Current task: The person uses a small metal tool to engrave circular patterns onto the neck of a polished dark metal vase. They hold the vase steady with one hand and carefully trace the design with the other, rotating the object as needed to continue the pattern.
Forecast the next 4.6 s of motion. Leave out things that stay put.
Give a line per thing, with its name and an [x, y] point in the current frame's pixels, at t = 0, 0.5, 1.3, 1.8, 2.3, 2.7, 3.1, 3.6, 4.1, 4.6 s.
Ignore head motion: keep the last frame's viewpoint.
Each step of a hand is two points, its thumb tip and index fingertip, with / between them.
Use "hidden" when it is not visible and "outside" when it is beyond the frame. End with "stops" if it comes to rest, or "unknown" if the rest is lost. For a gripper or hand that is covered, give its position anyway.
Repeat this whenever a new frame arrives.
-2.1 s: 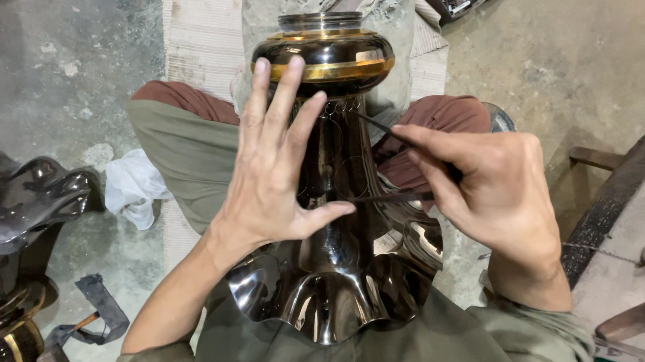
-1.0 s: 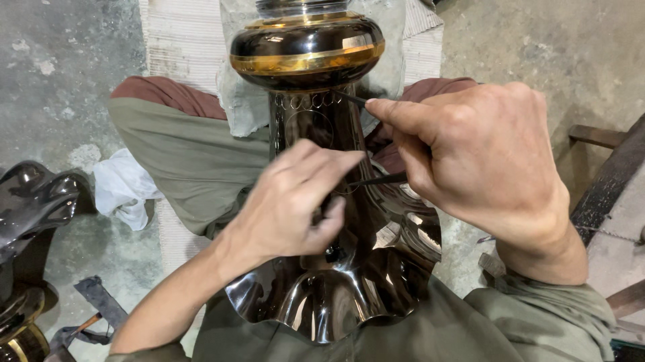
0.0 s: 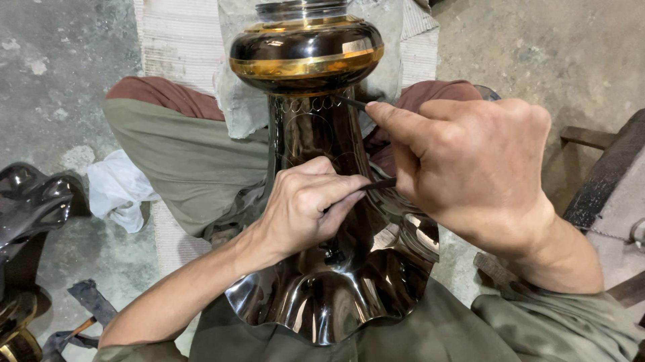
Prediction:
left hand: [359, 196]/[364, 180] [358, 210]/[371, 193] [330, 190]/[348, 97] [347, 209]/[342, 109] [353, 203]/[343, 111] [292, 186]/[292, 124] [255, 185]/[245, 127] [255, 186]/[249, 128] [254, 185]/[248, 129] [369, 227]/[341, 115]
right hand: [394, 127]/[375, 111] [393, 121]/[372, 107] [396, 124]/[370, 112] [396, 125]/[372, 115] [387, 130]/[370, 117] [385, 129]/[368, 120] [384, 133]/[368, 119] [385, 125]/[371, 125] [382, 126]/[366, 120] [386, 126]/[367, 115]

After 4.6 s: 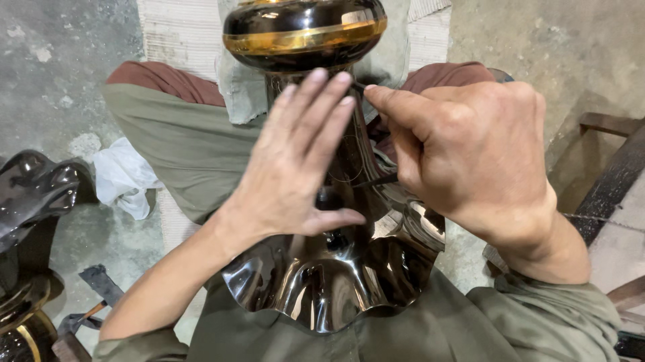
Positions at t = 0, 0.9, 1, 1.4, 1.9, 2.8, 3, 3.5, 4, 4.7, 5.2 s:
left hand: [372, 216]/[344, 99] [362, 188]/[357, 91] [361, 189]/[358, 91] [361, 197]/[354, 93] [358, 193]/[354, 95] [360, 188]/[354, 94] [359, 189]/[355, 93] [351, 198]/[354, 93] [354, 189]/[354, 94] [353, 187]/[355, 94] [349, 193]/[354, 94]
right hand: [391, 110]/[371, 98] [390, 116]/[372, 98] [390, 117]/[373, 100] [391, 113]/[374, 99] [392, 118]/[373, 99] [394, 118]/[372, 98] [394, 118]/[372, 98] [397, 120]/[372, 98] [396, 122]/[374, 97] [400, 123]/[371, 99] [397, 114]/[372, 96]

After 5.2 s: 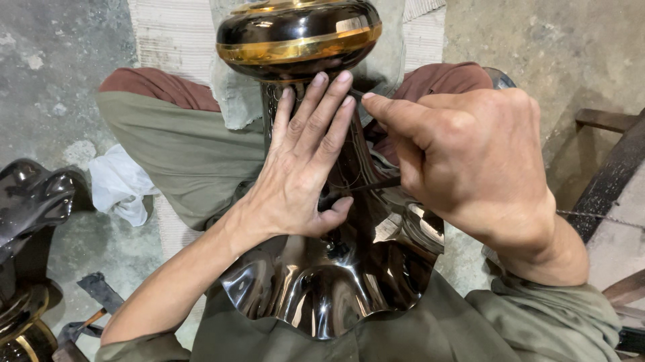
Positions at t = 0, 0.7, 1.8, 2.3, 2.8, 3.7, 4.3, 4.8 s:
left hand: [347, 196]/[350, 100] [349, 190]/[352, 100] [342, 197]/[350, 101] [351, 191]/[351, 99] [351, 186]/[361, 111] [334, 194]/[352, 104] [334, 192]/[353, 104] [339, 184]/[336, 93]

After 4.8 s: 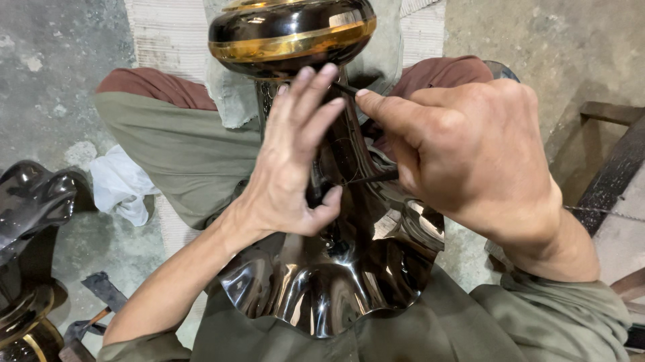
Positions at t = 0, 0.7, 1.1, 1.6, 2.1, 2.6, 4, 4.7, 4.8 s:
dark polished metal vase with gold band: [324, 165] [325, 159] [328, 160] [330, 160] [343, 153] [358, 156] [347, 158] [331, 170] [328, 173]
metal engraving divider: [353, 93] [341, 98] [335, 96] [327, 93] [340, 89] [373, 87] [393, 92] [378, 104] [375, 117]
left hand: [338, 183]/[333, 92] [337, 203]/[313, 161] [334, 204]/[318, 168] [276, 193]/[279, 162] [232, 227]/[245, 189] [252, 230]/[254, 235] [270, 271]/[277, 275] [270, 337]/[295, 243] [292, 321]/[308, 215]
right hand: [392, 125]/[364, 100] [374, 129]/[351, 105] [366, 121]/[347, 97] [360, 133]/[339, 96] [366, 103]/[356, 87] [399, 99]/[397, 84] [418, 114]/[409, 90] [420, 132]/[391, 113] [413, 137]/[385, 122]

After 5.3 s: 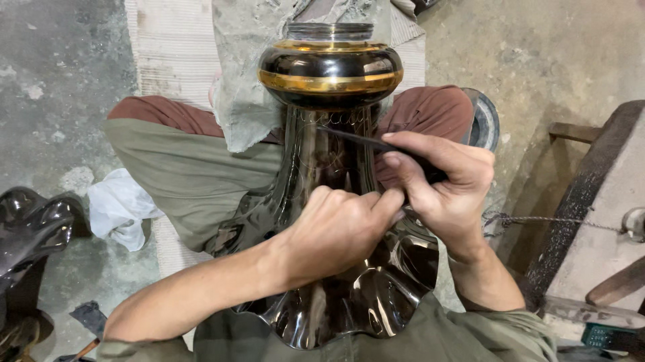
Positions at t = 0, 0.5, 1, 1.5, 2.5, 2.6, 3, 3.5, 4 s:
metal engraving divider: [383, 146] [384, 142] [391, 141] [383, 129] [370, 122] [371, 121] [364, 121] stops
left hand: [393, 213]/[382, 205] [383, 213]/[390, 207] [416, 227]/[403, 196] [357, 228]/[337, 185] [344, 218]/[347, 194] [328, 215]/[332, 190] [349, 221]/[350, 200] stops
right hand: [389, 152]/[393, 133] [394, 143]/[399, 134] [407, 150]/[413, 117] [409, 151]/[393, 127] [398, 147]/[383, 123] [399, 146]/[381, 120] [386, 138]/[373, 118] [387, 143]/[372, 121] [399, 148]/[375, 123]

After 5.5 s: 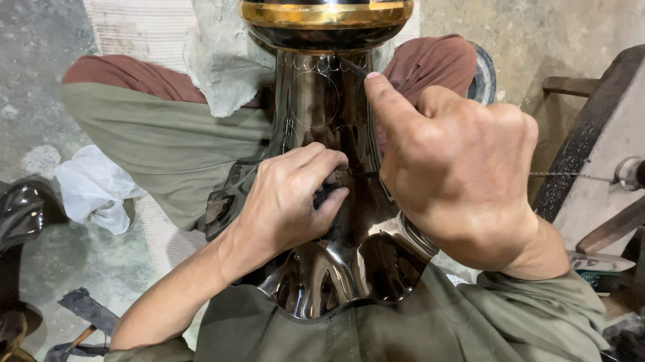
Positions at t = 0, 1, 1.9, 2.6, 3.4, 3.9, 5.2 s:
left hand: [342, 191]/[341, 162] [344, 189]/[342, 163] [354, 181]/[343, 166] [355, 181]/[343, 166] [347, 189]/[336, 169] [345, 186]/[336, 168] [347, 180]/[338, 169]
right hand: [395, 101]/[373, 73] [394, 105]/[374, 75] [394, 120]/[380, 78] [401, 96]/[383, 73] [401, 103]/[378, 75] [403, 108]/[381, 76] [414, 112]/[381, 77]

